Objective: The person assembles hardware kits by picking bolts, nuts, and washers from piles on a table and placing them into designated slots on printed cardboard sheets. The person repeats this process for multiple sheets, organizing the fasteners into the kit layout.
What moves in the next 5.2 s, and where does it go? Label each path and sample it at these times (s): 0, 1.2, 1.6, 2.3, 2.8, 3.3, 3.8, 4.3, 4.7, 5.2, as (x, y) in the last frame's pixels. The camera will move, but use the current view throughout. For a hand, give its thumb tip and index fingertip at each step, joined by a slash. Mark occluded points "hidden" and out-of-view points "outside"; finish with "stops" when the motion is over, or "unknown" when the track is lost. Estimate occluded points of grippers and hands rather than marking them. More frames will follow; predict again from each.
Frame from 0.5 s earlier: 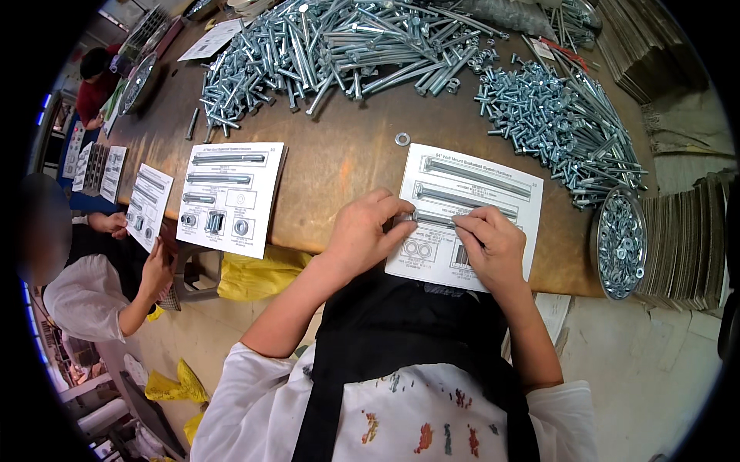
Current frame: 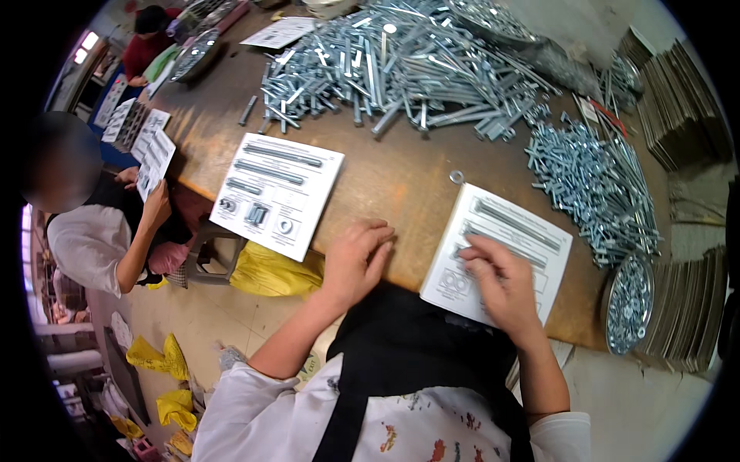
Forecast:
stack of printed cards filled with fasteners: (276, 194) (202, 172) (175, 159) (165, 149) (178, 142) stops
steel hex nut: hidden hidden hidden hidden hidden hidden hidden (490, 137) (475, 180) (443, 257)
steel hex nut: hidden hidden hidden hidden hidden hidden hidden (504, 135) (499, 180) (483, 262)
left hand: (388, 246)/(390, 233) (291, 209)/(271, 184) (245, 185)/(231, 164) (223, 165)/(212, 148) (217, 167)/(215, 152) (262, 179)/(259, 165) (447, 227)/(452, 216) (492, 148)/(495, 135) (508, 148)/(504, 139) (443, 263)/(456, 233)
right hand: (471, 264)/(467, 238) (275, 146)/(281, 149) (234, 129)/(238, 136) (216, 122)/(221, 125) (313, 165)/(315, 139) (571, 289)/(575, 276) (545, 275)/(554, 260) (519, 139)/(516, 134) (515, 143)/(511, 136) (496, 259)/(495, 253)

